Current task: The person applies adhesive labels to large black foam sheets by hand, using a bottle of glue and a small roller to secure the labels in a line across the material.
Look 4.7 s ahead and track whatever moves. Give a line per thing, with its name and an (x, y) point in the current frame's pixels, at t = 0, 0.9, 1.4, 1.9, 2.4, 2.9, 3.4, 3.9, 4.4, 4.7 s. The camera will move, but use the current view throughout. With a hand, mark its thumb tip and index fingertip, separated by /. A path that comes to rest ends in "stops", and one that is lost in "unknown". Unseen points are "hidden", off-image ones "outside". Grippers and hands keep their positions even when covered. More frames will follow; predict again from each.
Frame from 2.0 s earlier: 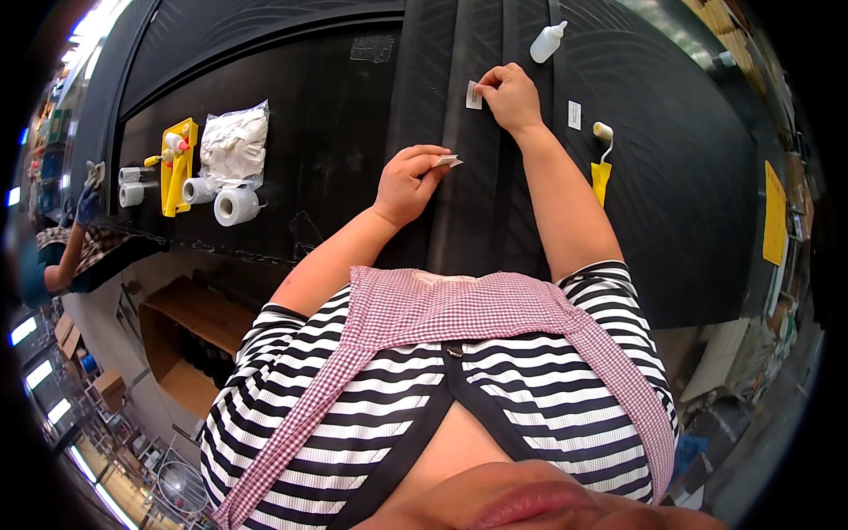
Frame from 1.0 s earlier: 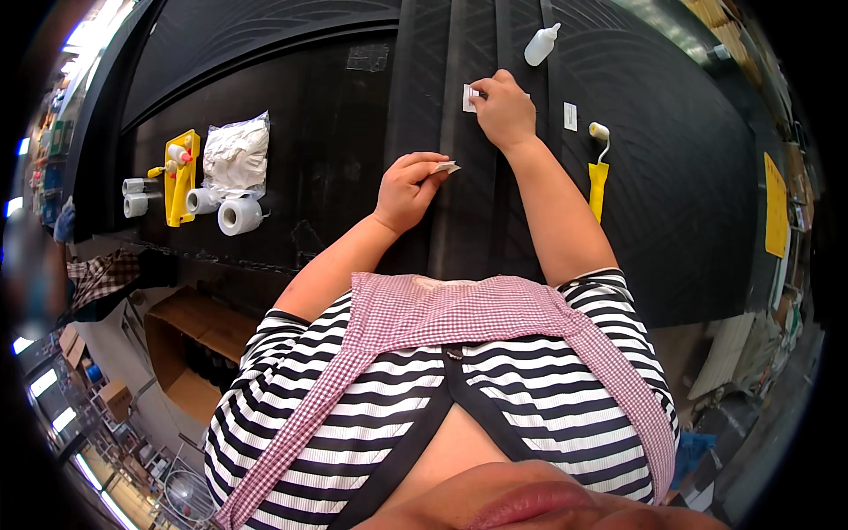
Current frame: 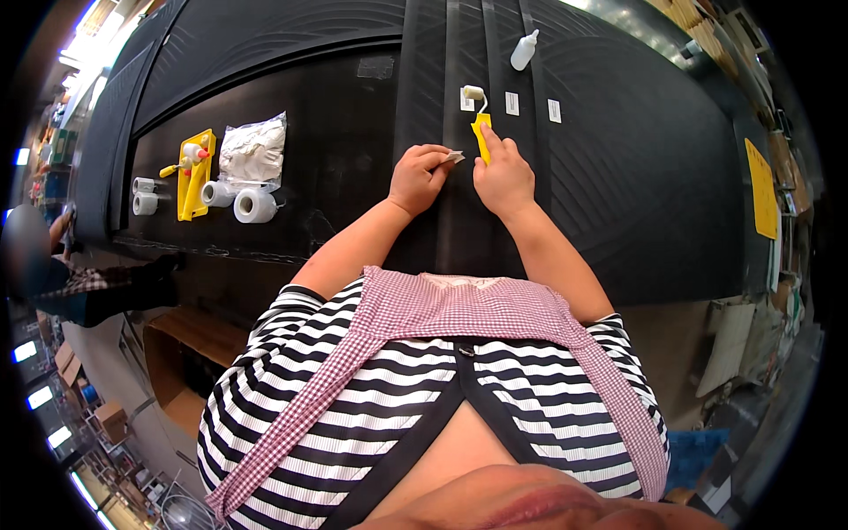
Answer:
small roller with yellow handle: (481, 126) (484, 101) (487, 107) (493, 128) (478, 116) (478, 114) (477, 114) (483, 102) (480, 115) (475, 105)
stack of small white labels: (454, 156) (456, 157) (454, 157) (455, 158) (464, 146) (470, 127) stops
left hand: (450, 164)/(455, 158) (452, 164)/(453, 160) (451, 164)/(454, 160) (451, 165)/(454, 161) (459, 153)/(459, 151) (463, 133)/(461, 133) (461, 130)/(458, 129) stops
right hand: (480, 162)/(486, 126) (486, 132)/(489, 101) (492, 143)/(495, 107) (497, 166)/(500, 127) (483, 153)/(484, 117) (480, 150)/(485, 116) (477, 150)/(483, 116) (482, 139)/(489, 104) (482, 149)/(477, 116) (479, 138)/(472, 106)

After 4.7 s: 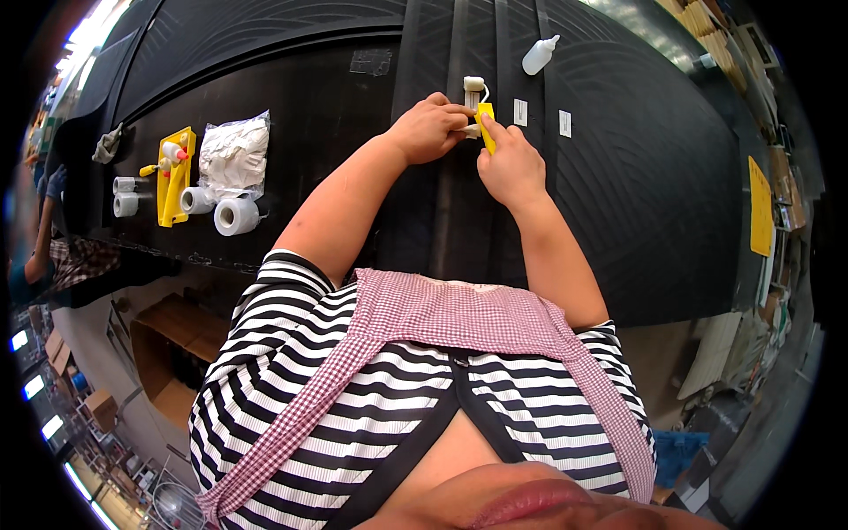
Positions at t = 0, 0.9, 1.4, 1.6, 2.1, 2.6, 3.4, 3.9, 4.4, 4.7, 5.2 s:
small roller with yellow handle: (484, 115) (483, 123) (481, 113) (483, 110) (500, 135) (484, 140) (483, 157) (617, 166) (609, 172) stops
stack of small white labels: (471, 133) (471, 133) (470, 132) (470, 131) (471, 136) (460, 151) (456, 162) (432, 157) (434, 158) (441, 163) (438, 169)
right hand: (483, 150)/(479, 113) (486, 162)/(485, 127) (487, 148)/(484, 114) (490, 140)/(488, 109) (500, 172)/(504, 139) (479, 179)/(476, 141) (480, 199)/(480, 159) (600, 189)/(622, 173) (595, 191)/(618, 172) (493, 190)/(494, 174) (463, 171)/(455, 166)

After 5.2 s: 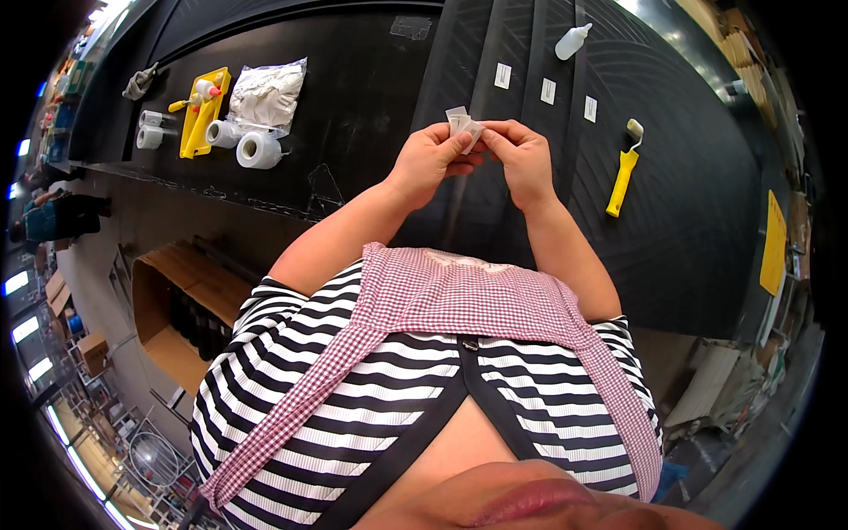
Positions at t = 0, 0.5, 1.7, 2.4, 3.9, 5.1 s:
white plastic glue bottle: (571, 42) (571, 42) (571, 42) (581, 40) (572, 96) (553, 135)
stack of small white labels: (462, 127) (451, 121) (470, 128) (439, 165) (343, 183) (291, 328)
left hand: (469, 131)/(478, 134) (450, 118)/(467, 126) (467, 138)/(475, 140) (438, 180)/(440, 177) (357, 197)/(358, 194) (293, 337)/(300, 336)
right hand: (486, 132)/(479, 127) (510, 122)/(502, 113) (480, 119)/(485, 99) (569, 45)/(588, 46) (584, 102)/(564, 90) (538, 120)/(515, 110)

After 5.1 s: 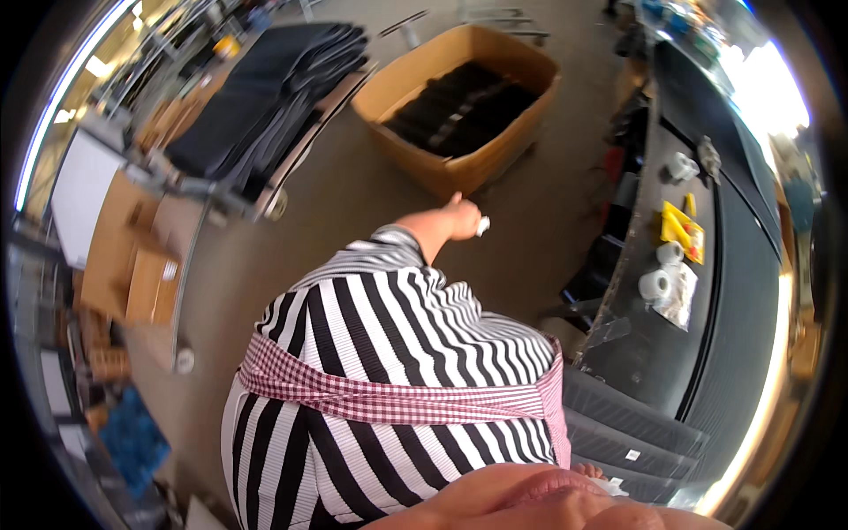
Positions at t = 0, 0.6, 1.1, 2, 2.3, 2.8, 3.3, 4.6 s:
white plastic glue bottle: (610, 486) (605, 465) (598, 480) (598, 477) (593, 481) (595, 481) (606, 500) (650, 472)
stack of small white labels: (482, 225) (370, 213) (459, 271) hidden hidden (494, 290) (573, 365) (583, 412)
left hand: (475, 225)/(469, 228) (362, 220)/(359, 218) (450, 275)/(448, 273) (455, 292)/(453, 288) (455, 292)/(455, 288) (488, 292)/(483, 287) (566, 361)/(563, 364) (581, 407)/(581, 410)
right hand: (614, 477)/(620, 463) (611, 457)/(617, 440) (593, 480)/(601, 463) (592, 478)/(599, 460) (589, 481)/(598, 464) (594, 482)/(596, 465) (590, 507)/(597, 492) (640, 477)/(636, 470)

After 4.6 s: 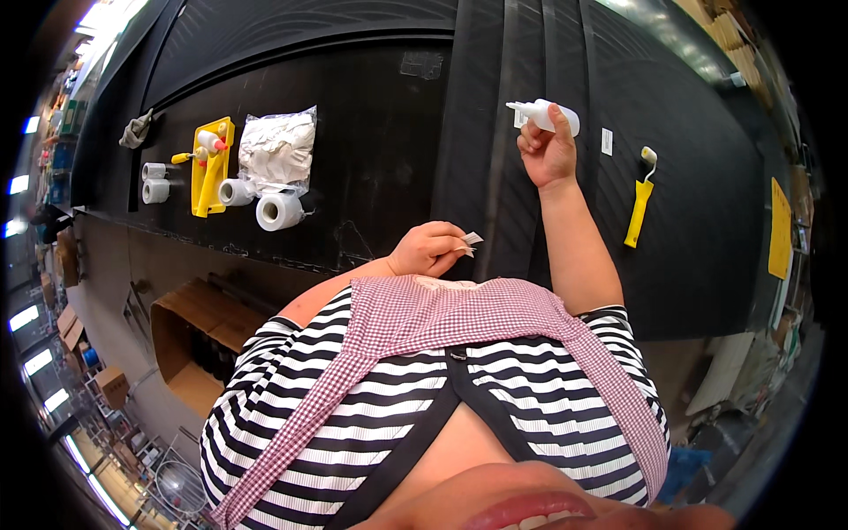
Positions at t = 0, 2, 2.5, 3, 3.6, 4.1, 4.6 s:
white plastic glue bottle: (549, 117) (508, 91) (507, 94) (505, 103) (520, 96) (516, 103) (513, 106)
right hand: (555, 105)/(542, 112) (492, 86)/(499, 86) (491, 90)/(497, 90) (490, 102)/(494, 100) (504, 91)/(510, 90) (500, 99)/(506, 98) (498, 105)/(501, 103)

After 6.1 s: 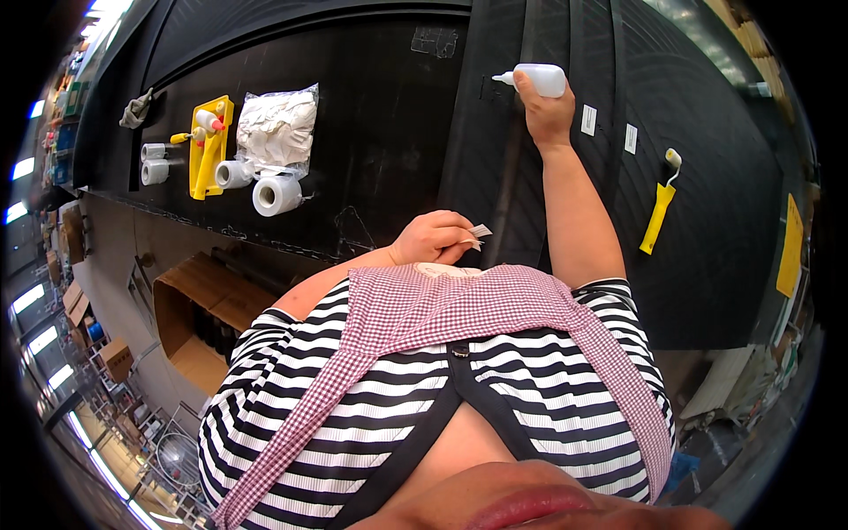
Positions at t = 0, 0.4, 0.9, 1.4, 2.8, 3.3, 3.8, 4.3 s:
white plastic glue bottle: (535, 79) (532, 78) (530, 82) (531, 84) (556, 43) (564, 44) (568, 52) (568, 52)
stack of small white labels: (478, 235) (477, 235) (477, 235) (477, 235) (459, 178) (453, 178) (465, 140) (451, 185)
left hand: (471, 244)/(472, 242) (470, 245)/(473, 241) (470, 245)/(471, 242) (469, 245)/(471, 241) (457, 189)/(466, 190) (449, 188)/(460, 190) (462, 156)/(473, 157) (446, 197)/(452, 195)
right hand: (518, 73)/(526, 72) (515, 72)/(521, 72) (513, 76)/(519, 76) (515, 77)/(522, 78) (589, 60)/(543, 43) (562, 48)/(549, 35) (542, 82)/(515, 79) (489, 140)/(486, 139)

